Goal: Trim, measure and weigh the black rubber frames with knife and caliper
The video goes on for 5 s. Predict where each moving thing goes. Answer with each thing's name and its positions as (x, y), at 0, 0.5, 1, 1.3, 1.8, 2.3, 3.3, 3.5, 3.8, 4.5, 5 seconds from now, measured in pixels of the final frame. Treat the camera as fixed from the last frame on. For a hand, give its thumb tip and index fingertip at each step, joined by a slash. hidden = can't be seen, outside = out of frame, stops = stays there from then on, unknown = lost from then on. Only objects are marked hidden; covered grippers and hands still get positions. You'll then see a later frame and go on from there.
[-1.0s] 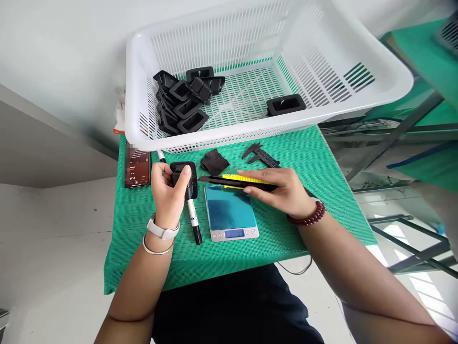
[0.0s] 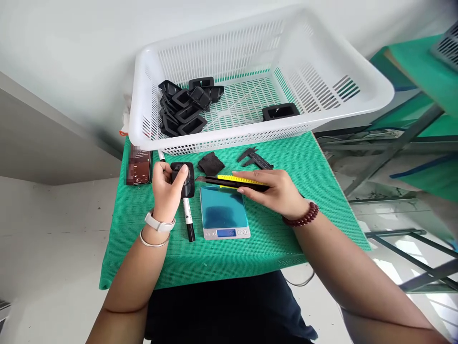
black rubber frame: (182, 180) (182, 178) (183, 178) (183, 178) (182, 178) (184, 181) (188, 188) (186, 186) (187, 186) (189, 186) (184, 183)
yellow and black utility knife: (234, 183) (234, 186) (234, 184) (234, 182) (235, 182) (236, 182) (242, 179) (235, 195) (238, 192) (240, 181) (237, 186)
left hand: (187, 165)/(171, 173) (187, 165)/(171, 173) (188, 164)/(172, 174) (189, 165)/(172, 174) (189, 165)/(172, 173) (191, 167)/(173, 175) (183, 165)/(186, 173) (182, 165)/(184, 172) (182, 166)/(182, 174) (183, 165)/(181, 174) (175, 163)/(180, 168)
right hand: (238, 189)/(232, 175) (238, 192)/(230, 178) (238, 191)/(229, 175) (238, 190)/(230, 173) (238, 191)/(230, 174) (239, 191)/(231, 176) (244, 190)/(239, 173) (242, 199)/(233, 186) (243, 197)/(235, 182) (244, 189)/(238, 174) (242, 193)/(235, 179)

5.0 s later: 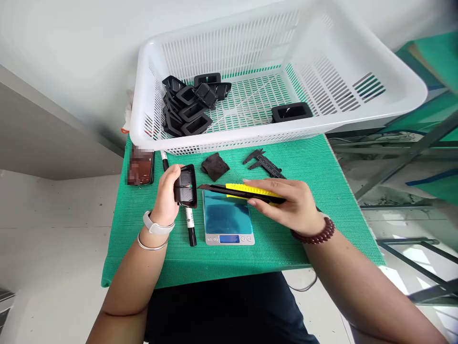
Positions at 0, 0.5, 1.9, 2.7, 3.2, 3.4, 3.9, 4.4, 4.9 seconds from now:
left hand: (178, 165)/(183, 170) (183, 167)/(183, 177) (186, 170)/(189, 175) (190, 174)/(196, 179) (187, 174)/(194, 176) stops

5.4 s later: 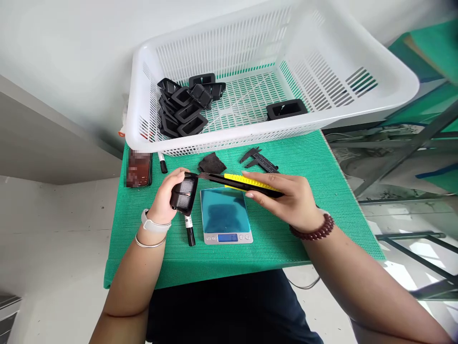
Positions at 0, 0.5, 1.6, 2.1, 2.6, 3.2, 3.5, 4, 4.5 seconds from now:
black rubber frame: (184, 193) (184, 193) (179, 184) (181, 184) (181, 183) (181, 182) (182, 186) (180, 189) (180, 191)
yellow and black utility knife: (242, 184) (240, 188) (235, 198) (234, 194) (235, 192) (237, 191) (236, 192) (235, 200) (238, 191)
left hand: (184, 173)/(189, 175) (183, 173)/(190, 175) (170, 163)/(175, 171) (172, 163)/(174, 175) unknown
right hand: (246, 194)/(241, 176) (246, 196)/(240, 177) (242, 208)/(230, 190) (241, 205)/(231, 187) (242, 201)/(232, 182) (242, 200)/(233, 181) (242, 200)/(233, 182) (243, 207)/(232, 190) (245, 201)/(236, 182)

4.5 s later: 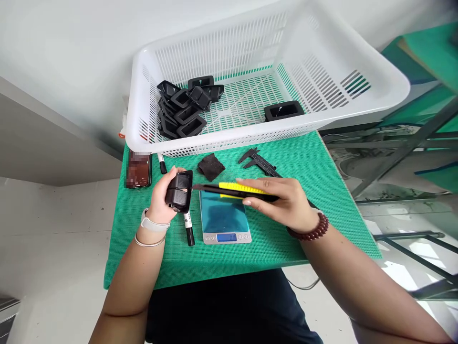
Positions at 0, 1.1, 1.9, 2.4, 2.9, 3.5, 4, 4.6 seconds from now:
black rubber frame: (180, 191) (177, 192) (179, 193) (181, 193) (188, 189) (196, 184) (196, 175) (188, 174)
yellow and black utility knife: (237, 191) (237, 187) (234, 191) (238, 184) (245, 173) (238, 186) stops
left hand: (176, 166)/(186, 173) (175, 167)/(185, 173) (177, 168)/(187, 174) (181, 177)/(188, 174) unknown
right hand: (243, 200)/(234, 182) (244, 195)/(237, 176) (240, 201)/(230, 183) (243, 196)/(235, 176) (246, 184)/(245, 165) (243, 193)/(237, 177) stops

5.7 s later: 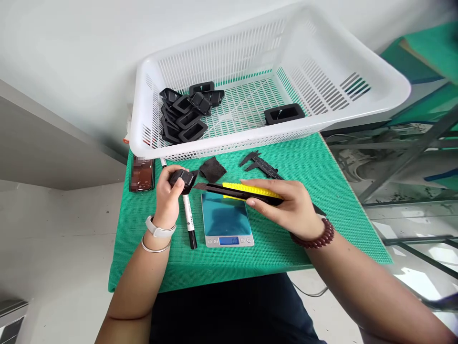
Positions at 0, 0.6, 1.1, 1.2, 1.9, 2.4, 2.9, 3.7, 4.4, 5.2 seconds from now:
yellow and black utility knife: (240, 192) (244, 184) (241, 188) (238, 193) (240, 191) (239, 194) (239, 189) (242, 188) stops
right hand: (245, 199)/(239, 185) (247, 193)/(243, 177) (245, 197)/(239, 180) (244, 199)/(237, 182) (246, 199)/(241, 182) (245, 200)/(239, 184) (244, 200)/(238, 184) (247, 197)/(242, 179) stops

